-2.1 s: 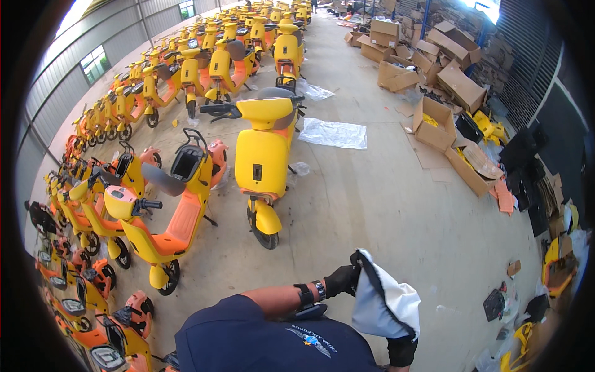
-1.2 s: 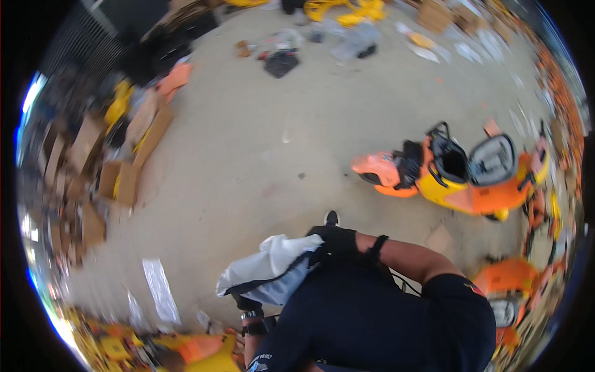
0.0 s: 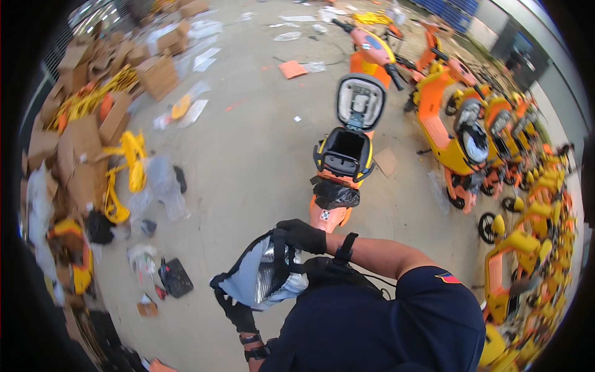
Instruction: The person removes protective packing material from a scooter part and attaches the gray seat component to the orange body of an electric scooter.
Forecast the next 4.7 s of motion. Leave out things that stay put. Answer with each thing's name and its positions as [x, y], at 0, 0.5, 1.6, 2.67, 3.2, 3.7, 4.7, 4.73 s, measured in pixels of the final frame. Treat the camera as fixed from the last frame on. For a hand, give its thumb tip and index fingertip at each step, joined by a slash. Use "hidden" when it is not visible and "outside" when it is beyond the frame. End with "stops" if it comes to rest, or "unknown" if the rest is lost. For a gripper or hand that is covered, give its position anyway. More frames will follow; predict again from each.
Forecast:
gray and silver seat cover: [262, 273] [219, 160] [253, 45] [315, 31] [311, 22] [305, 30] [299, 17] [297, 18]
left hand: [236, 294]/[225, 286] [206, 174]/[196, 154] [238, 42]/[248, 38] [322, 32]/[323, 38] [307, 22]/[324, 13] [312, 28]/[321, 26] [302, 9]/[305, 13] [304, 11]/[308, 14]
right hand: [276, 233]/[277, 240] [231, 131]/[231, 134] [264, 54]/[276, 53] [324, 22]/[328, 22] [316, 27]/[321, 25] [316, 35]/[327, 34] [289, 20]/[291, 23] [285, 19]/[286, 23]

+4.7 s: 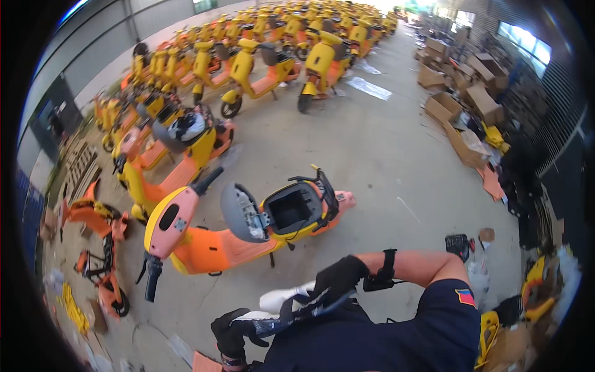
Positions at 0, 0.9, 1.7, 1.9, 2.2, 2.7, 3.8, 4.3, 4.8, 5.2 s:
gray and silver seat cover: [288, 310] [308, 324] [283, 320] [272, 315] [254, 314] [252, 286] [280, 299] [261, 301] [278, 298] [274, 278]
left hand: [247, 325]/[245, 316] [298, 341]/[297, 310] [286, 346]/[279, 327] [269, 341]/[253, 319] [249, 352]/[214, 315] [205, 306]/[190, 297] [253, 323]/[242, 315] [244, 319]/[238, 309] [243, 304]/[244, 289] [221, 301]/[227, 290]
right hand: [328, 307]/[325, 306] [320, 323]/[302, 322] [293, 280]/[286, 281] [292, 267]/[286, 269] [273, 260]/[262, 254] [269, 251]/[267, 249] [307, 280]/[301, 273] [273, 286]/[258, 274] [270, 254]/[265, 253] [290, 184]/[287, 180]

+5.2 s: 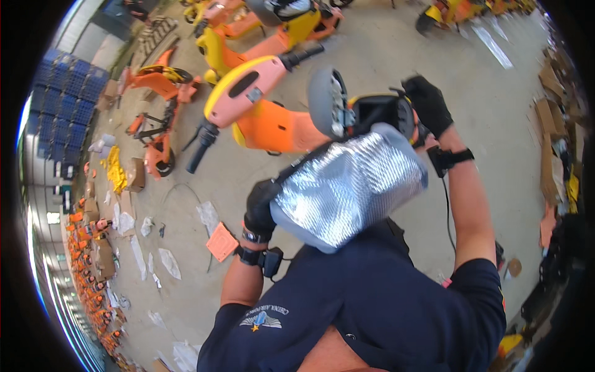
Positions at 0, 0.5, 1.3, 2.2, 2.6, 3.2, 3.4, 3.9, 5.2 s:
gray and silver seat cover: [347, 188] [365, 187] [328, 138] [314, 135] [319, 140] [353, 151] [357, 153] [368, 124] [333, 115]
left hand: [283, 191]/[293, 181] [315, 184]/[324, 172] [276, 172]/[287, 151] [271, 142]/[278, 133] [274, 128]/[289, 120] [341, 165]/[341, 156] [335, 161]/[331, 161] [345, 161]/[348, 130] [353, 119]/[360, 100]
right hand: [403, 101]/[401, 94] [412, 151]/[399, 142] [382, 131]/[380, 113] [368, 147]/[367, 130] [361, 178]/[365, 162] [379, 136]/[383, 126] [390, 138]/[393, 131] [403, 127]/[403, 128] [347, 140]/[363, 100]

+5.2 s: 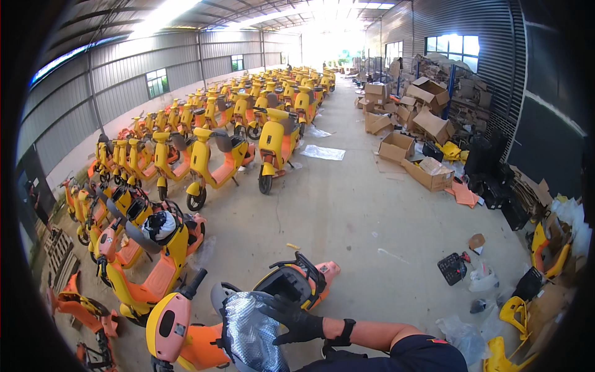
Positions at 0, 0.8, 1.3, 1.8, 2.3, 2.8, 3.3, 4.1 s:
gray and silver seat cover: [251, 330] [269, 332] [285, 346] [287, 344] [280, 346] [280, 347] [278, 348] [264, 339]
left hand: [267, 324]/[261, 306] [279, 328]/[277, 312] [290, 334]/[291, 319] [291, 341]/[294, 327] [264, 337]/[269, 324] [260, 335]/[267, 324] [257, 335]/[266, 326] [250, 337]/[262, 330]
right hand: [275, 339]/[262, 306] [284, 349]/[271, 315] [289, 329]/[281, 313] [288, 323]/[279, 305] [290, 309]/[284, 306] [287, 311]/[278, 311] [280, 317]/[273, 324] [283, 334]/[272, 332]

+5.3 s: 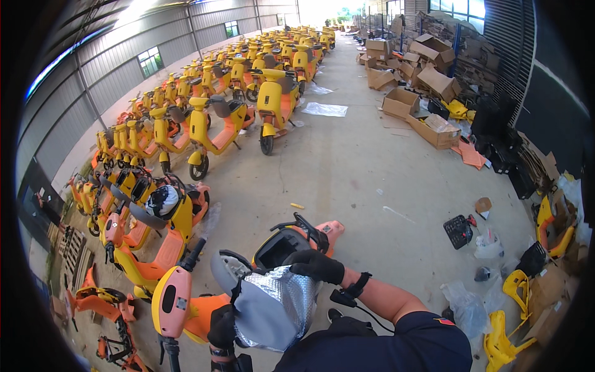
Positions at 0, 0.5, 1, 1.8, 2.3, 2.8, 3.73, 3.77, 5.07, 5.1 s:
gray and silver seat cover: [272, 307] [288, 310] [295, 323] [249, 329] [269, 335] [293, 329] [319, 242] [319, 244] [346, 306] [346, 305]
left hand: [230, 314]/[236, 310] [246, 297]/[254, 292] [228, 311]/[219, 303] [269, 331]/[268, 321] [304, 334]/[308, 322] [328, 321]/[331, 316] [286, 292]/[280, 288] [288, 290]/[284, 285] [335, 313]/[320, 300] [333, 314]/[321, 305]
right hand: [291, 270]/[288, 270] [308, 276]/[296, 272] [313, 301]/[305, 308] [284, 310]/[283, 310] [288, 313]/[268, 311] [328, 329]/[317, 331] [317, 216]/[311, 214] [316, 217]/[310, 216] [337, 296]/[321, 302] [334, 295]/[320, 301]

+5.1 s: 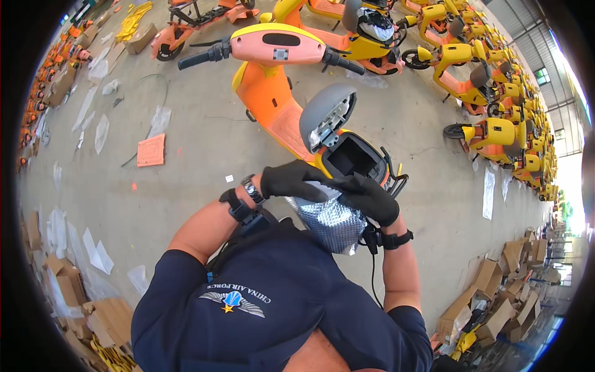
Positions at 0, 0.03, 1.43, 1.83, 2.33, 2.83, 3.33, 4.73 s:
gray and silver seat cover: [330, 216] [330, 215] [337, 121] [327, 120] [337, 124] [338, 136] [377, 153] [346, 216]
left hand: [321, 203]/[334, 181] [317, 200]/[326, 183] [304, 102]/[309, 105] [303, 103]/[306, 105] [302, 115]/[304, 121] [315, 105]/[320, 108] [390, 116]/[386, 114] [333, 187]/[343, 165]
right hand: [343, 203]/[334, 182] [344, 199]/[335, 182] [356, 90]/[356, 94] [350, 79]/[346, 79] [365, 92]/[363, 91] [378, 121]/[374, 119] [417, 157]/[404, 149] [405, 193]/[401, 187]

